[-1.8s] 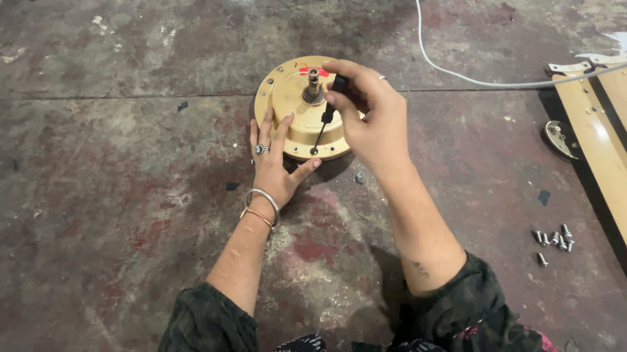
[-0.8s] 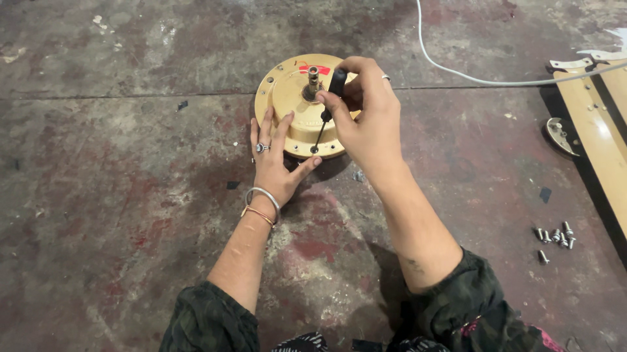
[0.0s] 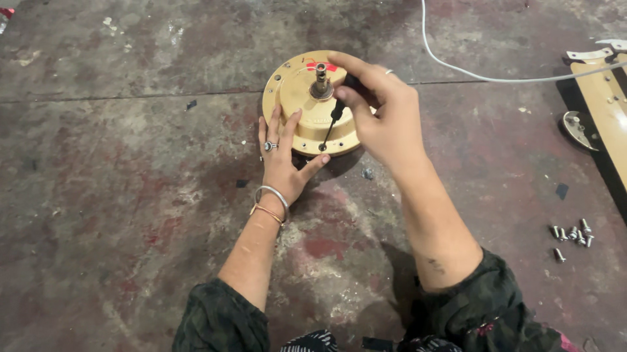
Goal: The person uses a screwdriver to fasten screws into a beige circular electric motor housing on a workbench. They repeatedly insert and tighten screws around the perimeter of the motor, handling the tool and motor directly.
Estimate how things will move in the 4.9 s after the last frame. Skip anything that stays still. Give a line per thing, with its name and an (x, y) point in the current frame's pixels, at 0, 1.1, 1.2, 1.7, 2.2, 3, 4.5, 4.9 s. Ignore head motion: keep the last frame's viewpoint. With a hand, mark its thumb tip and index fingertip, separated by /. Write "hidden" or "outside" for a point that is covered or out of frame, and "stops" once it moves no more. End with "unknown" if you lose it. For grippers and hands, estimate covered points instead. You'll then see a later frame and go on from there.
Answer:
right hand: (342, 90)/(335, 53) (331, 90)/(339, 44) (338, 91)/(334, 48) (335, 83)/(359, 57) (337, 83)/(346, 52) (344, 97)/(340, 42) (338, 99)/(336, 53) (334, 111)/(338, 45)

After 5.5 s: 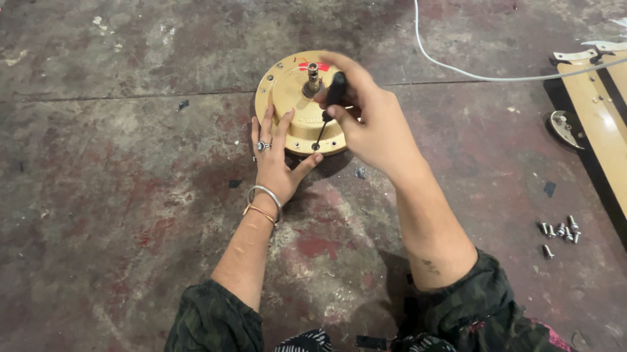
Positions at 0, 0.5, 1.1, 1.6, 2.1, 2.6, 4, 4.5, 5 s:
right hand: (331, 109)/(327, 44) (335, 98)/(327, 45) (330, 92)/(338, 47) (334, 86)/(339, 35) (328, 92)/(330, 40) (325, 96)/(331, 37) (326, 93)/(331, 46) (333, 88)/(333, 47) (333, 91)/(332, 42)

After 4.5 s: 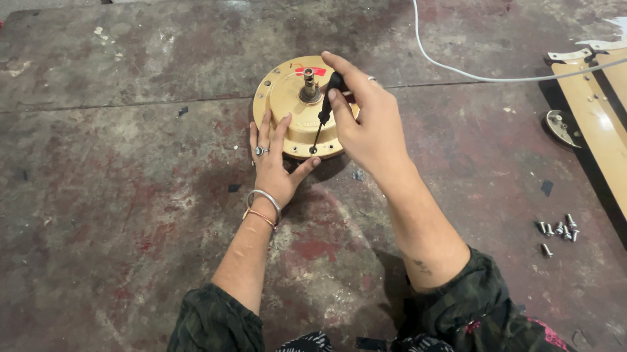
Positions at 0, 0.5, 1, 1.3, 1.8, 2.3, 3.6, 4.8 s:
right hand: (328, 92)/(327, 52) (328, 96)/(325, 47) (326, 96)/(336, 42) (320, 100)/(333, 41) (329, 100)/(324, 47) (324, 99)/(328, 42) (334, 103)/(334, 54) (316, 105)/(299, 60)

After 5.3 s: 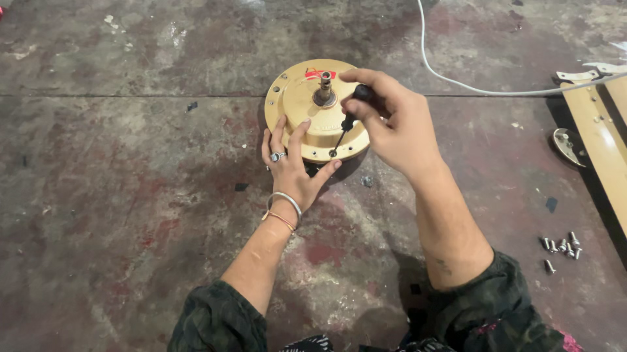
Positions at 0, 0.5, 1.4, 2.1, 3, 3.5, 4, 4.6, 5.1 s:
black screwdriver: (350, 117) (351, 115) (351, 114) (336, 120) (339, 117) (338, 118) (341, 113) (350, 119) (340, 113)
left hand: (339, 163)/(305, 124) (339, 165)/(303, 122) (337, 163)/(305, 123) (340, 142)/(322, 142) (329, 145)/(313, 128) (338, 150)/(310, 117) (330, 143)/(314, 114) (337, 151)/(312, 103) (334, 142)/(315, 108)
right hand: (349, 101)/(349, 71) (342, 112)/(349, 52) (342, 106)/(345, 48) (323, 129)/(330, 83) (334, 141)/(330, 134) (326, 141)/(339, 142) (330, 140)/(328, 131) (328, 142)/(348, 142) (330, 142)/(341, 137)

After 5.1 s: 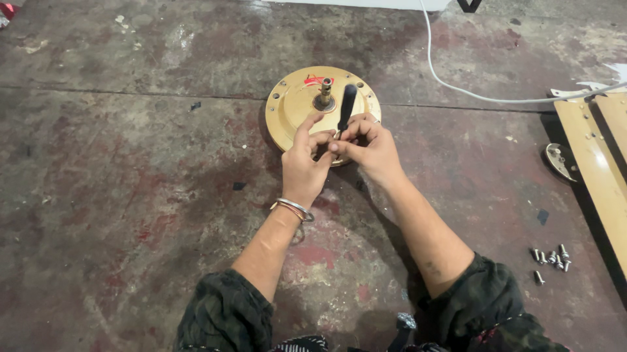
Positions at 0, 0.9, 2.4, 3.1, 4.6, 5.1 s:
black screwdriver: (344, 119) (351, 127) (348, 121) (343, 118) (365, 130) (358, 130)
left hand: (336, 147)/(320, 113) (338, 158)/(311, 111) (339, 155)/(315, 108) (332, 149)/(326, 117) (334, 153)/(332, 124) (336, 152)/(338, 134)
right hand: (332, 147)/(343, 142) (332, 148)/(350, 150) (337, 142)/(350, 143) (341, 142)/(335, 136) (348, 131)/(348, 95) (375, 125)/(355, 104)

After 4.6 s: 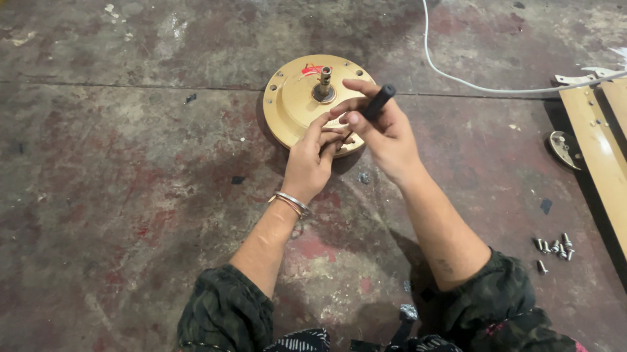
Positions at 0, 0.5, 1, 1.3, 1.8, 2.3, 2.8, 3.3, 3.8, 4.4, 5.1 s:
black screwdriver: (366, 117) (360, 117) (352, 120) (346, 117) (346, 104) (340, 107) (333, 108) (346, 104) (344, 104) (336, 113) (336, 112)
left hand: (335, 143)/(332, 112) (337, 141)/(338, 122) (338, 145)/(338, 121) (323, 135)/(314, 124) (331, 141)/(331, 119) (351, 163)/(307, 104) (350, 161)/(308, 106) (352, 162)/(310, 107) stops
right hand: (349, 119)/(349, 81) (377, 111)/(357, 90) (360, 113)/(361, 89) (348, 111)/(368, 87) (353, 97)/(343, 51) (348, 105)/(335, 70) (337, 108)/(330, 68) (340, 100)/(353, 53) (347, 102)/(343, 61) (341, 114)/(327, 76) (336, 113)/(332, 74)

